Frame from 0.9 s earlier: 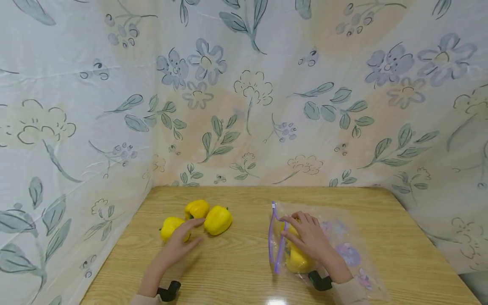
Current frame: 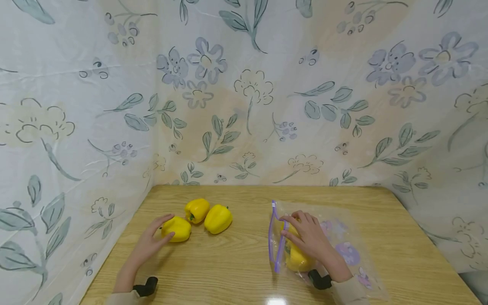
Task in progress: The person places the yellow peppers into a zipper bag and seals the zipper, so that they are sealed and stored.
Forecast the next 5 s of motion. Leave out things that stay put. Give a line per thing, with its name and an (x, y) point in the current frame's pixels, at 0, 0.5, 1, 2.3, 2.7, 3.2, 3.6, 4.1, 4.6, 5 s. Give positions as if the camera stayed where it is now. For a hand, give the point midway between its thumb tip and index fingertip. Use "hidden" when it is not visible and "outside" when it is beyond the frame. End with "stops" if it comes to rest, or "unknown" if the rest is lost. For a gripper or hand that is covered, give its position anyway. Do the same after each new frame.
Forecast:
yellow bell pepper: (176, 230) (176, 230) (176, 230) (189, 228) (197, 225) (207, 225) (216, 225) (227, 229) (237, 233) (246, 235)
left hand: (175, 226) (170, 226) (170, 228) (183, 225) (191, 222) (201, 223) (210, 223) (221, 225) (232, 231) (242, 233)

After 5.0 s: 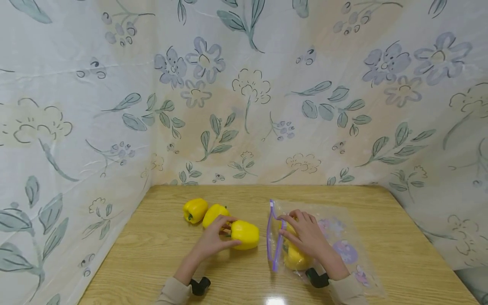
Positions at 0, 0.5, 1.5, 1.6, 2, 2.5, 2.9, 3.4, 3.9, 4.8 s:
yellow bell pepper: (245, 235) (257, 237) (266, 240) (267, 240) (271, 241) (275, 243) (279, 245) (283, 246) (286, 246) (290, 253)
left hand: (241, 232) (253, 233) (263, 237) (263, 236) (267, 238) (266, 238) (268, 239) (270, 241) (272, 242) (276, 248)

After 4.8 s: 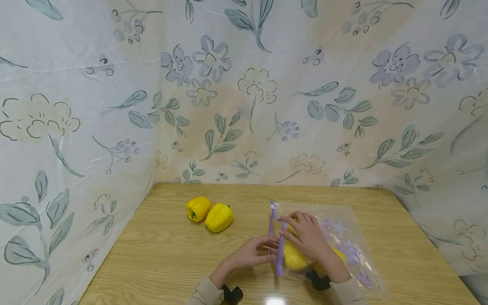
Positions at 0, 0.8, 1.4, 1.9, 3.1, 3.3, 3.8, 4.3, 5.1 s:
left hand: (281, 251) (285, 254) (279, 251) (266, 244) (231, 224) (227, 222) (219, 220) (217, 220) (225, 220)

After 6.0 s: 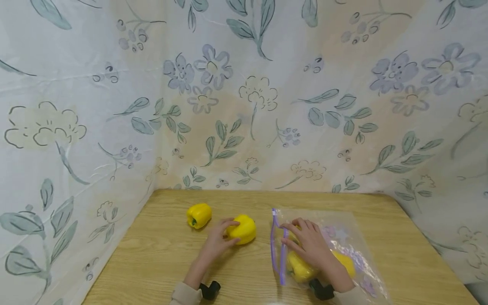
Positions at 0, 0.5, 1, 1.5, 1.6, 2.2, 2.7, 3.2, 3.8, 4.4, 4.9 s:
yellow bell pepper: (242, 230) (250, 234) (259, 239) (266, 242) (267, 243) (272, 240) (277, 242) (281, 243) (286, 244) (290, 242) (292, 243)
left hand: (241, 232) (249, 238) (257, 242) (264, 247) (266, 247) (269, 241) (273, 241) (274, 241) (276, 244) (281, 247) (282, 246)

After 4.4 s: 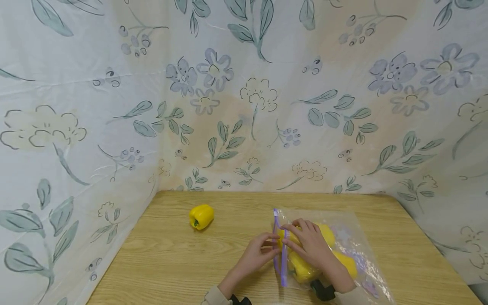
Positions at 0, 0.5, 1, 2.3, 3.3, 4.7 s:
left hand: (282, 245) (282, 244) (283, 245) (268, 235) (241, 219) (204, 207)

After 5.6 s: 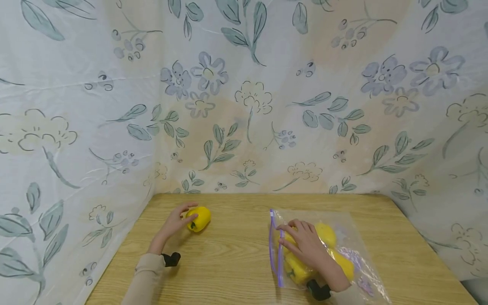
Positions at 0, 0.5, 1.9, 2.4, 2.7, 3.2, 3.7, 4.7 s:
yellow bell pepper: (198, 219) (197, 219) (203, 222) (211, 224) (218, 225) (227, 228) (238, 231) (255, 237)
left hand: (198, 210) (200, 213) (208, 216) (214, 218) (220, 220) (231, 222) (243, 226) (258, 232)

